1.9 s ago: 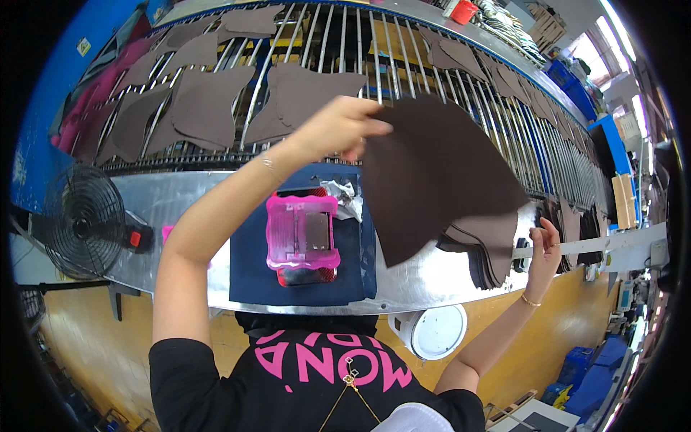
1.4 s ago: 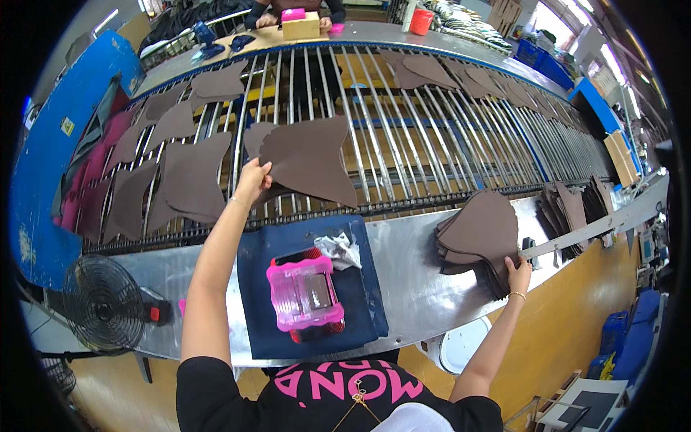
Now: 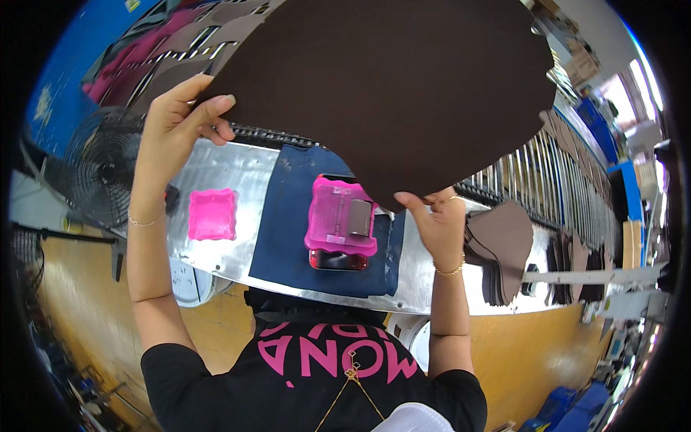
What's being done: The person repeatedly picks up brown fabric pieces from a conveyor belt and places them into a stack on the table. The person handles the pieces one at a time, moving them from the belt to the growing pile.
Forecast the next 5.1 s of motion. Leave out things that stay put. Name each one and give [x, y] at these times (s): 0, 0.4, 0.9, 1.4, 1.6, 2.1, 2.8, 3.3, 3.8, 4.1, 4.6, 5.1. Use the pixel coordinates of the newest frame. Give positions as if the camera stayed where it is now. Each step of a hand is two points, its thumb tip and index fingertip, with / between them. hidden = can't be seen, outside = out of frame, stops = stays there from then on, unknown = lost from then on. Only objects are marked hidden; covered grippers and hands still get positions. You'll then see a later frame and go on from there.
brown scalloped fabric piece: [394, 92] [352, 133] [449, 238] [483, 116] [384, 32] [313, 20] [283, 33] stops
brown scalloped fabric piece: [504, 235] [504, 235] [504, 235] [504, 235] [504, 235] [504, 235] [504, 235] [504, 235] [506, 235] [516, 224] [377, 91] [362, 121]
left hand: [230, 100]/[235, 95] [208, 165]/[210, 163] [342, 204]/[341, 197] [350, 186]/[360, 144] [300, 254]/[314, 222] [216, 215]/[243, 223] [203, 199]/[222, 212] [238, 309]/[271, 300] [302, 334]/[333, 316] [326, 294]/[336, 266] [253, 145]/[258, 130] [209, 169]/[212, 160]
right hand: [403, 197]/[413, 186] [385, 212]/[387, 203] [466, 263]/[467, 258] [528, 197]/[526, 183] [453, 88]/[450, 81] [348, 36]/[349, 34] [364, 48]/[363, 42] [496, 219]/[504, 216] [510, 275]/[522, 281] [534, 266]/[536, 259] [432, 195]/[437, 177] [385, 217]/[390, 213]

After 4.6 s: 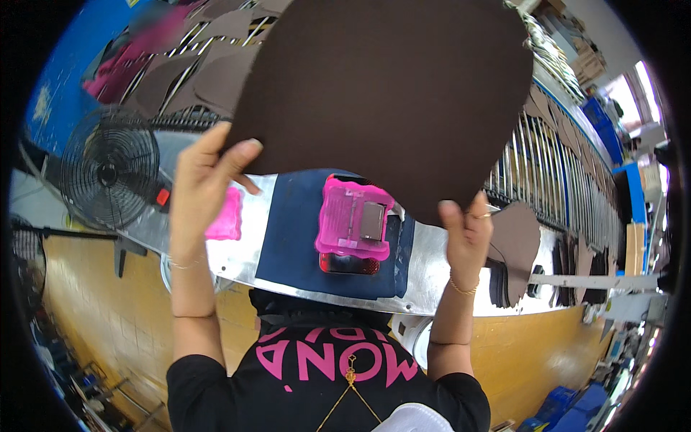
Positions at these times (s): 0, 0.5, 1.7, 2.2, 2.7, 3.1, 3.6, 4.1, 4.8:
brown scalloped fabric piece: [389, 92] [367, 124] [443, 121] [430, 125] stops
brown scalloped fabric piece: [515, 235] [515, 235] [515, 235] [515, 235] [513, 239] [503, 138] [337, 97] [426, 233] [519, 152]
left hand: [255, 149]/[260, 133] [209, 175]/[212, 165] [288, 162]/[292, 140] [282, 163]/[287, 143] [287, 171]/[293, 149] [331, 155]/[332, 127] [183, 163]/[184, 155] [313, 198]/[315, 191] [486, 68]/[494, 41]
right hand: [443, 201]/[448, 182] [393, 221]/[398, 217] [478, 157]/[478, 151] [520, 245]/[529, 247] [515, 279]/[526, 274] [526, 221]/[529, 204] [371, 208]/[379, 198] [446, 255]/[443, 247] [536, 200]/[536, 201]

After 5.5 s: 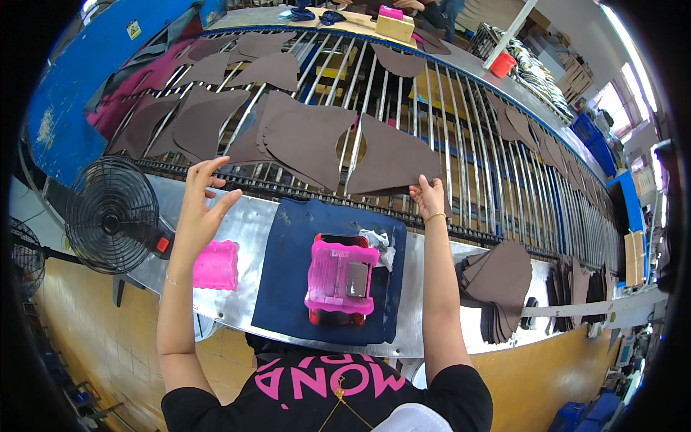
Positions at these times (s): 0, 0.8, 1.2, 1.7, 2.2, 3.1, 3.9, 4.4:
brown scalloped fabric piece: [502, 273] [507, 278] [521, 224] [336, 177] [393, 258] [448, 191] [381, 147] [381, 147]
left hand: [239, 195]/[229, 159] [279, 204]/[275, 167] [332, 235]/[334, 187] [185, 209]/[188, 195] [273, 247]/[274, 239] [492, 139]/[502, 130] [278, 182]/[280, 137] [313, 201]/[316, 158]
right hand: [423, 175]/[430, 175] [514, 307]/[527, 308] [542, 289]/[537, 281] [371, 264]/[379, 254] [421, 289]/[422, 282] [473, 215]/[476, 215] [440, 186]/[447, 192] [510, 304]/[519, 308]

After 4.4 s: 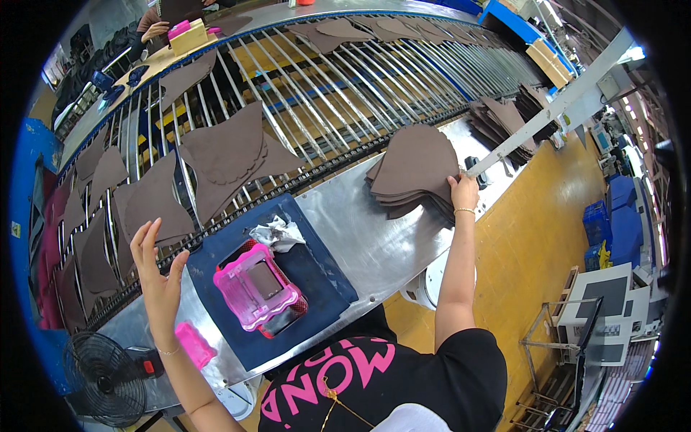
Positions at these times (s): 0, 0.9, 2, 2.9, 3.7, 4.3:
brown scalloped fabric piece: [417, 162] [126, 261] [359, 228] [229, 150] [228, 157] [228, 157]
brown scalloped fabric piece: hidden [407, 164] [407, 164] [407, 164] [412, 166] [379, 119]
left hand: [184, 253]/[158, 221] [125, 292]/[124, 281] [265, 269]/[262, 257] [216, 179]/[205, 168] [199, 210]/[184, 199] [228, 211]/[217, 191]
right hand: [449, 178]/[461, 176] [278, 226]/[273, 196] [433, 204]/[431, 196] [451, 189]/[467, 184] [461, 193]/[467, 189] [457, 154]/[457, 148]

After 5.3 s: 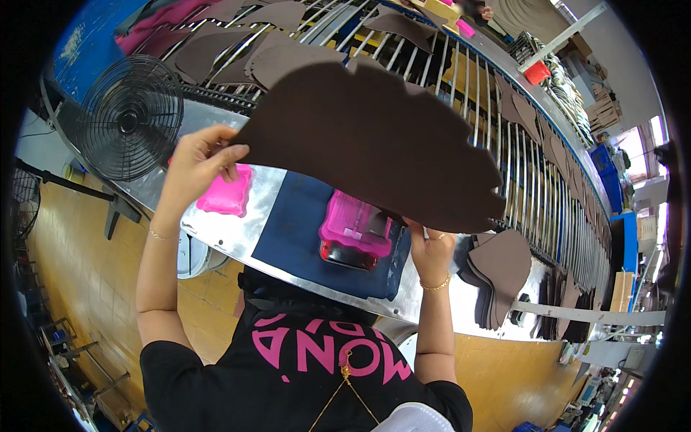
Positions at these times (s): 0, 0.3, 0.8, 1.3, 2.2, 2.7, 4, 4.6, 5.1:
brown scalloped fabric piece: [373, 143] [426, 218] [521, 200] [366, 12] [333, 23] stops
brown scalloped fabric piece: [504, 259] [504, 259] [504, 259] [504, 259] [504, 259] [504, 259] [531, 197] [374, 102] [441, 237]
left hand: [243, 149]/[245, 148] [321, 177]/[323, 174] [414, 215]/[421, 196] [287, 150]/[291, 123] [277, 146]/[280, 128] [265, 134]/[269, 119] [366, 151]/[371, 121] [226, 120]/[228, 115] [337, 186]/[339, 180]
right hand: [411, 221]/[411, 219] [437, 257]/[440, 255] [538, 296]/[544, 284] [421, 56]/[424, 52] [390, 54]/[393, 45] [509, 231]/[519, 229] [542, 269]/[545, 260] [391, 208]/[398, 202] [445, 265]/[446, 261]

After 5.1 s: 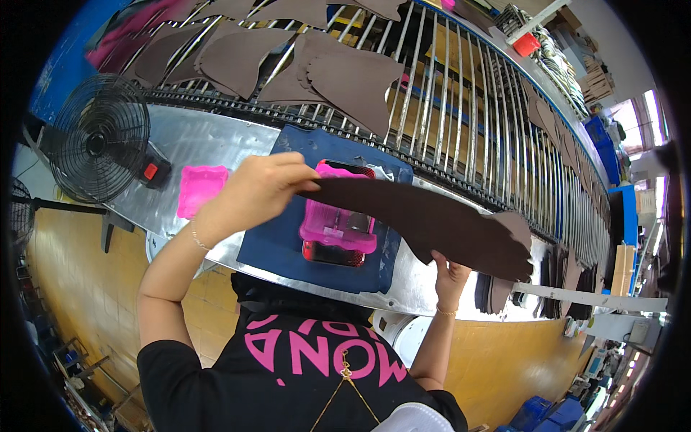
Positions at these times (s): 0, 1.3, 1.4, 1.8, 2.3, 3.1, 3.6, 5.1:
brown scalloped fabric piece: [432, 221] [437, 129] stops
brown scalloped fabric piece: [515, 227] [515, 227] [515, 227] [515, 244] [519, 242] [350, 88] [427, 218] [414, 105]
left hand: [307, 184]/[309, 178] [264, 161]/[270, 133] [272, 160]/[278, 133] [287, 162]/[295, 135] [291, 173]/[299, 147] [173, 124]/[177, 117] [311, 184]/[313, 175] [256, 119]/[251, 92]
right hand: [438, 252]/[439, 248] [506, 221]/[517, 222] [504, 259]/[514, 265] [497, 280]/[504, 288] [508, 287]/[511, 284] [371, 203]/[378, 198] [438, 256]/[441, 250] [430, 132]/[438, 133]

